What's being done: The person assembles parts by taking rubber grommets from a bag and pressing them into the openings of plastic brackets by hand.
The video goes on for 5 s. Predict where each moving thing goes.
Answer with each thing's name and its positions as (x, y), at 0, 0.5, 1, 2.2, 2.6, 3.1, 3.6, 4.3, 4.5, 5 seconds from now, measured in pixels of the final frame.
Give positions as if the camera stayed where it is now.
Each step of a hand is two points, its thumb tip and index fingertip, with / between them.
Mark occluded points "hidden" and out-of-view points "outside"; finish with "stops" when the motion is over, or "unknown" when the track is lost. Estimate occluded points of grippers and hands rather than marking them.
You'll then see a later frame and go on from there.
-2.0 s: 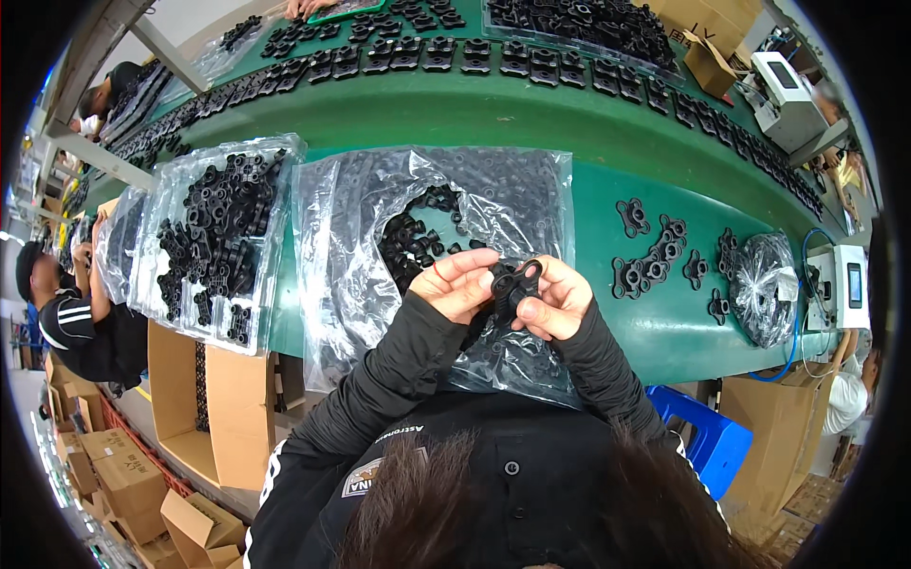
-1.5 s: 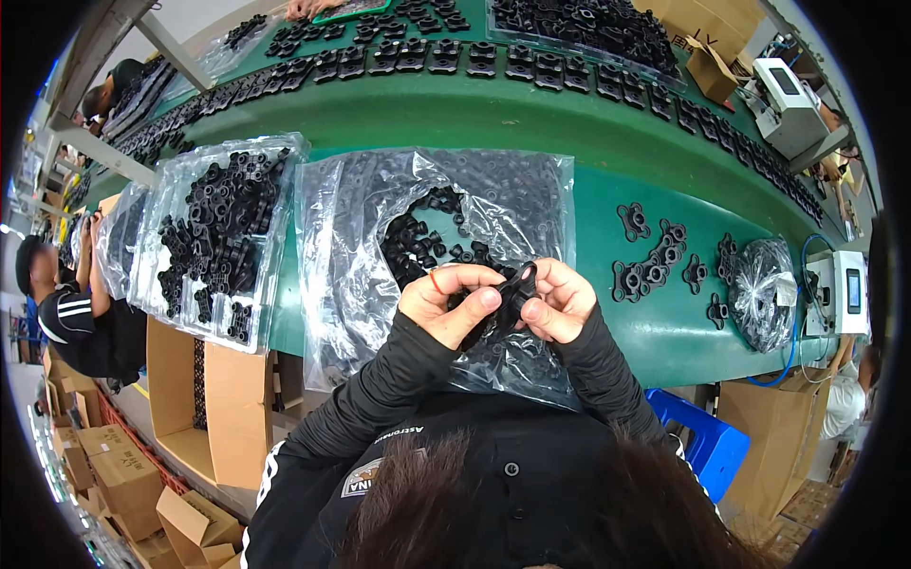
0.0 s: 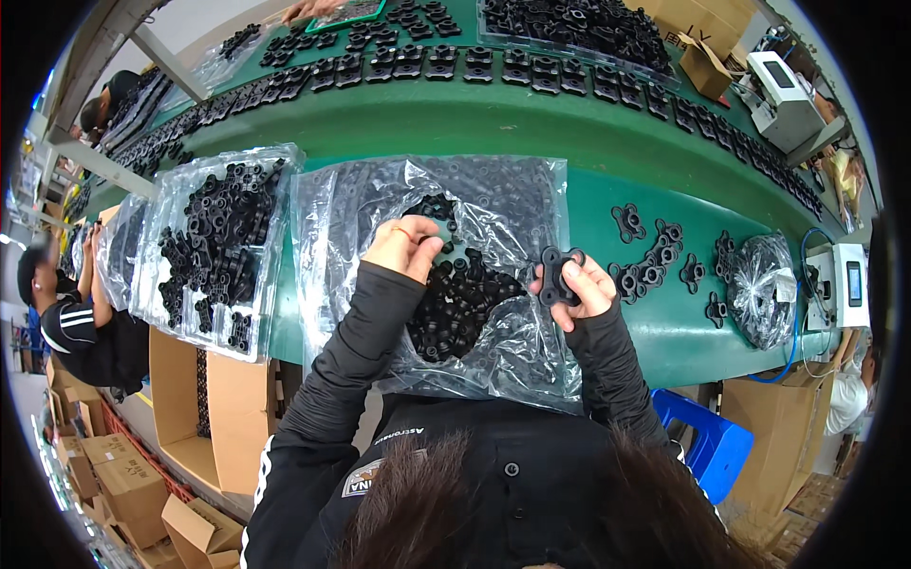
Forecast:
black four-lobed plastic bracket: (555, 276) (510, 288) (517, 306) (225, 209) hidden hidden hidden hidden hidden hidden
black four-lobed plastic bracket: (625, 280) (625, 280) (625, 280) (626, 287) (622, 285) (637, 270) (595, 264) (516, 289) (507, 286) (500, 307)
left hand: (435, 254)/(439, 232) (481, 286)/(486, 262) (495, 300)/(503, 291) (210, 232)/(201, 219) (275, 230)/(264, 191) (436, 264)/(436, 250) (457, 258)/(456, 247) (489, 294)/(492, 272) (482, 297)/(483, 274) (390, 375)/(397, 359)
right hand: (566, 271)/(564, 260) (517, 305)/(518, 260) (534, 330)/(523, 281) (631, 302)/(637, 275) (627, 292)/(632, 275) (635, 275)/(644, 259) (614, 248)/(594, 232) (526, 300)/(518, 268) (513, 300)/(514, 267) (497, 325)/(498, 290)

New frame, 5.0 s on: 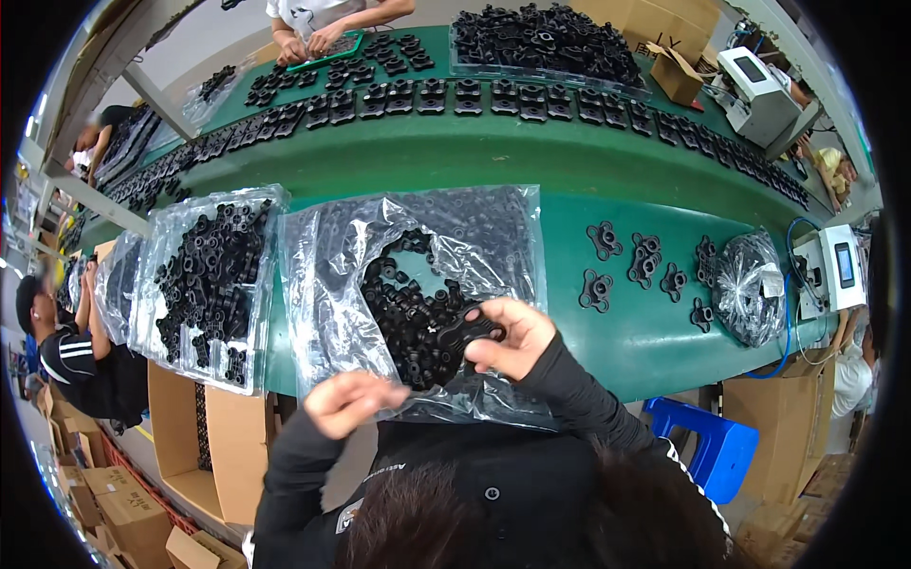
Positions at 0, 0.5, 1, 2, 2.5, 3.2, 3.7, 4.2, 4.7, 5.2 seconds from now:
black four-lobed plastic bracket: (471, 333) (530, 316) (555, 355) (483, 312) (486, 315) (525, 300) (511, 299) (518, 310) (510, 299) (529, 285)
left hand: (377, 403)/(383, 387) (314, 440)/(316, 421) (421, 303)/(431, 286) (459, 309)/(459, 291) (464, 318)/(461, 299) (448, 283)/(447, 268) (468, 292)/(476, 274) (487, 305)/(491, 287) (471, 295)/(471, 273) (443, 273)/(440, 269)
right hand: (475, 350)/(474, 316) (544, 315)/(544, 302) (558, 365)/(558, 332) (491, 325)/(489, 286) (489, 336)/(494, 296) (522, 301)/(521, 278) (519, 302)/(514, 273) (526, 319)/(519, 287) (509, 315)/(516, 279) (526, 287)/(532, 264)

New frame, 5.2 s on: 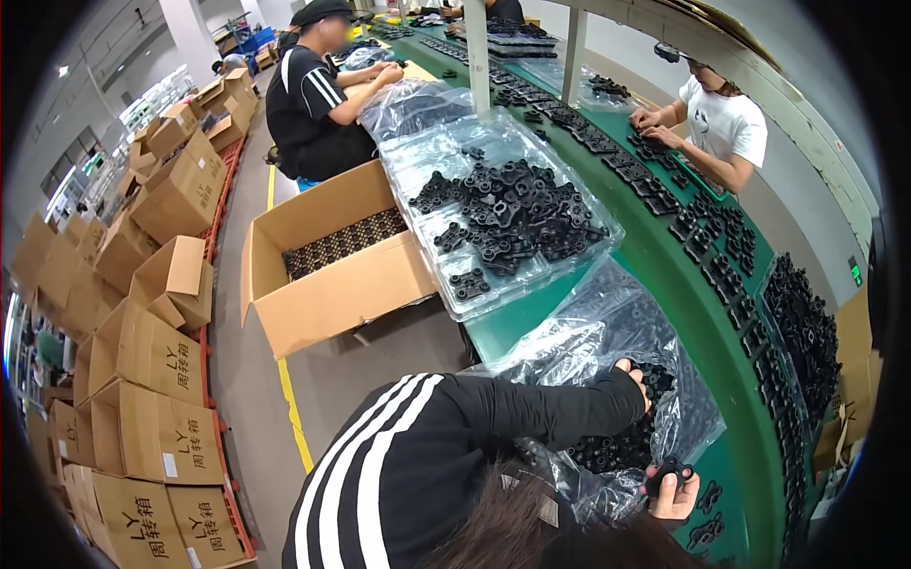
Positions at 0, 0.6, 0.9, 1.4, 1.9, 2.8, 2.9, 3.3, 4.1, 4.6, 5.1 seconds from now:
black four-lobed plastic bracket: (666, 477) (673, 479) (672, 476) (673, 477) (673, 482) (678, 471) (672, 465) (555, 202) hidden hidden hidden
black four-lobed plastic bracket: (678, 518) (678, 518) (678, 518) (678, 518) (678, 518) (678, 518) (678, 518) (672, 523) (676, 507) (669, 460) (666, 460)
left hand: (637, 412)/(635, 407) (665, 441)/(676, 436) (667, 437)/(680, 427) (672, 441)/(681, 436) (671, 462)/(677, 462) (662, 479)/(683, 456) (658, 471)/(677, 446) (556, 221)/(546, 205) (616, 413)/(621, 406) (666, 429)/(673, 421) (662, 443)/(671, 438)
right hand: (671, 477)/(685, 468) (684, 485)/(694, 467) (682, 482)/(693, 461) (676, 484)/(693, 461) (682, 489)/(695, 463) (668, 481)/(692, 465) (669, 477)/(688, 463) (665, 529)/(683, 523) (686, 513)/(695, 498) (671, 473)/(688, 445) (668, 470)/(678, 447)

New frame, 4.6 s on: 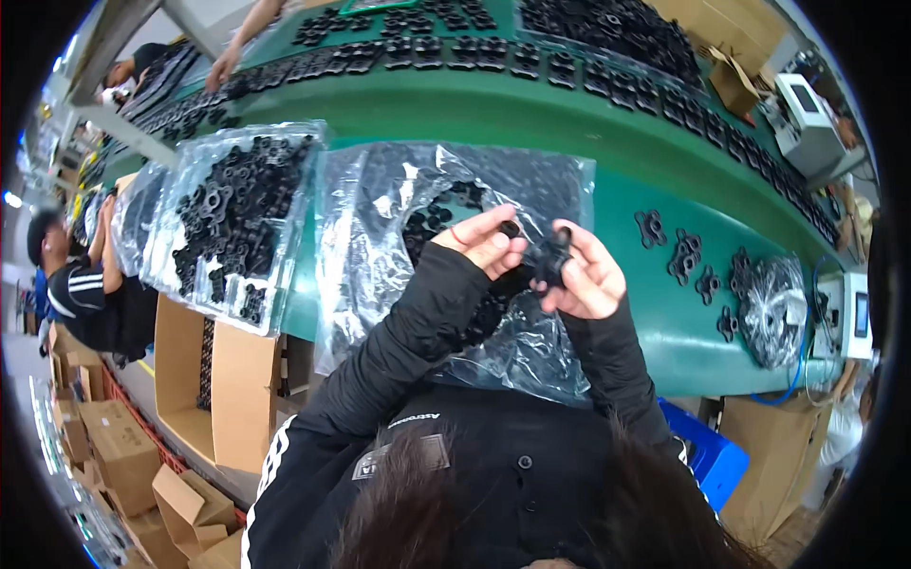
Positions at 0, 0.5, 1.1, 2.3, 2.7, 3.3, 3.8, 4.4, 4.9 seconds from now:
black four-lobed plastic bracket: (549, 259) (541, 265) (542, 264) (624, 264) (621, 267) (617, 268) (624, 271) (590, 270) (560, 296)
left hand: (505, 241)/(509, 223) (516, 257)/(520, 243) (513, 270)/(512, 243) (488, 494)/(561, 470) (587, 485)/(648, 449) (557, 496)/(602, 461) (409, 205)/(413, 189) (492, 246)/(501, 226) (512, 282)/(515, 275)
right hand: (566, 268)/(559, 222) (557, 270)/(548, 236) (548, 279)/(556, 246) (622, 273)/(630, 251) (622, 278)/(627, 253) (622, 278)/(626, 251) (643, 268)/(616, 257) (604, 268)/(597, 243) (545, 309)/(551, 269)

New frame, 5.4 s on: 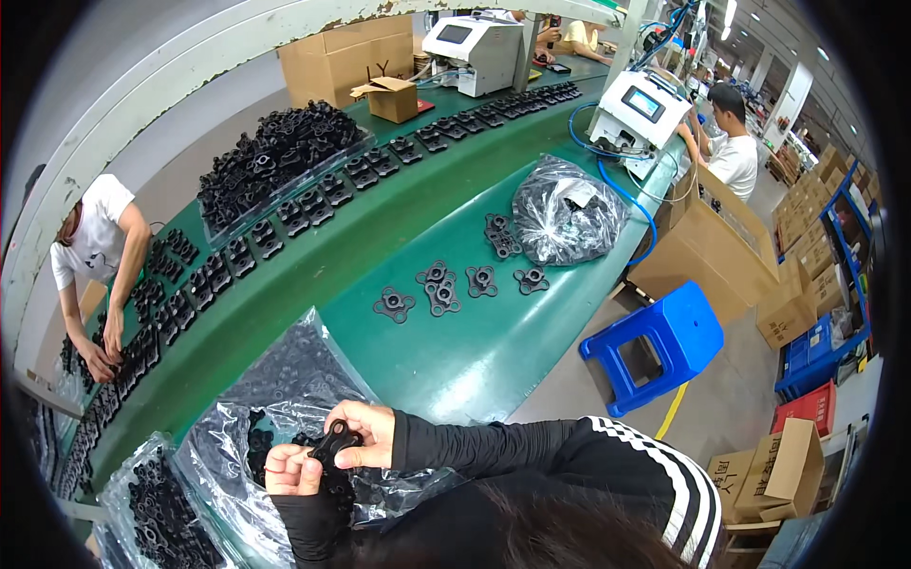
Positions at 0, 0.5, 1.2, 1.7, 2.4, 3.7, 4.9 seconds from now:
black four-lobed plastic bracket: (335, 445) (351, 420) (337, 421) (329, 447) (330, 452) (355, 415) (219, 445)
left hand: (312, 464)/(311, 452) (280, 460)/(274, 442) (278, 457)/(263, 442) (307, 461)/(297, 445) (311, 472)/(301, 456) (303, 439)/(294, 421) (220, 468)/(209, 454)
right hand: (345, 459)/(333, 432) (342, 438)/(340, 417) (342, 432)/(334, 410) (338, 461)/(322, 434) (343, 466)/(331, 437) (360, 424)/(347, 388) (361, 334)/(346, 296)

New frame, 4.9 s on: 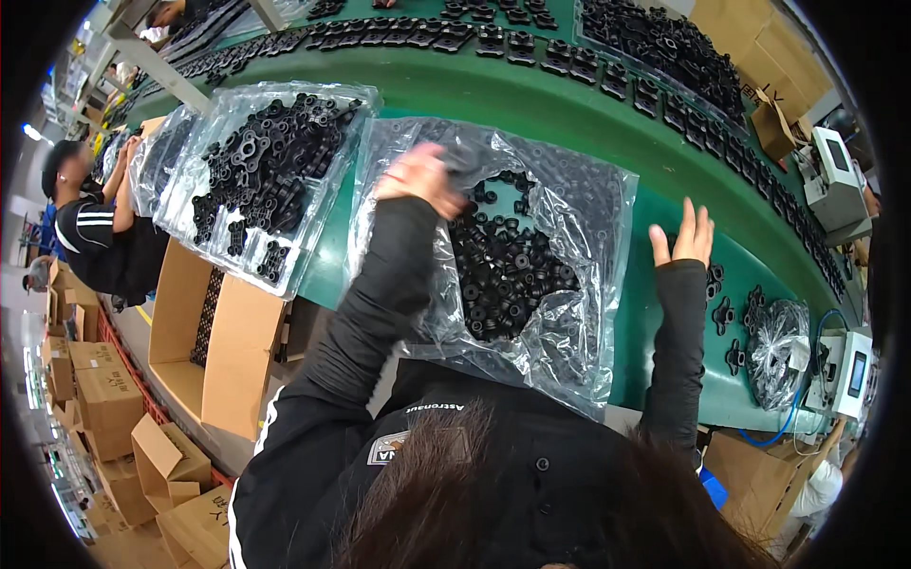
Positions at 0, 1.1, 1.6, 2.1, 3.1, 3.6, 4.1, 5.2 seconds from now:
black four-lobed plastic bracket: hidden (643, 266) (604, 266) (555, 269) (586, 268) (618, 275) (556, 276) (570, 280)
left hand: (433, 176)/(433, 155) (489, 258)/(492, 250) (464, 238)/(473, 221) (522, 266)/(529, 250) (511, 247)/(520, 215) (478, 238)/(486, 220) (531, 261)/(537, 248) (537, 269)/(546, 265)
right hand: (650, 238)/(673, 205) (650, 266)/(648, 254) (608, 276)/(606, 253) (564, 292)/(562, 264) (580, 284)/(584, 266) (615, 268)/(609, 255) (555, 296)/(563, 257) (573, 301)/(581, 266)

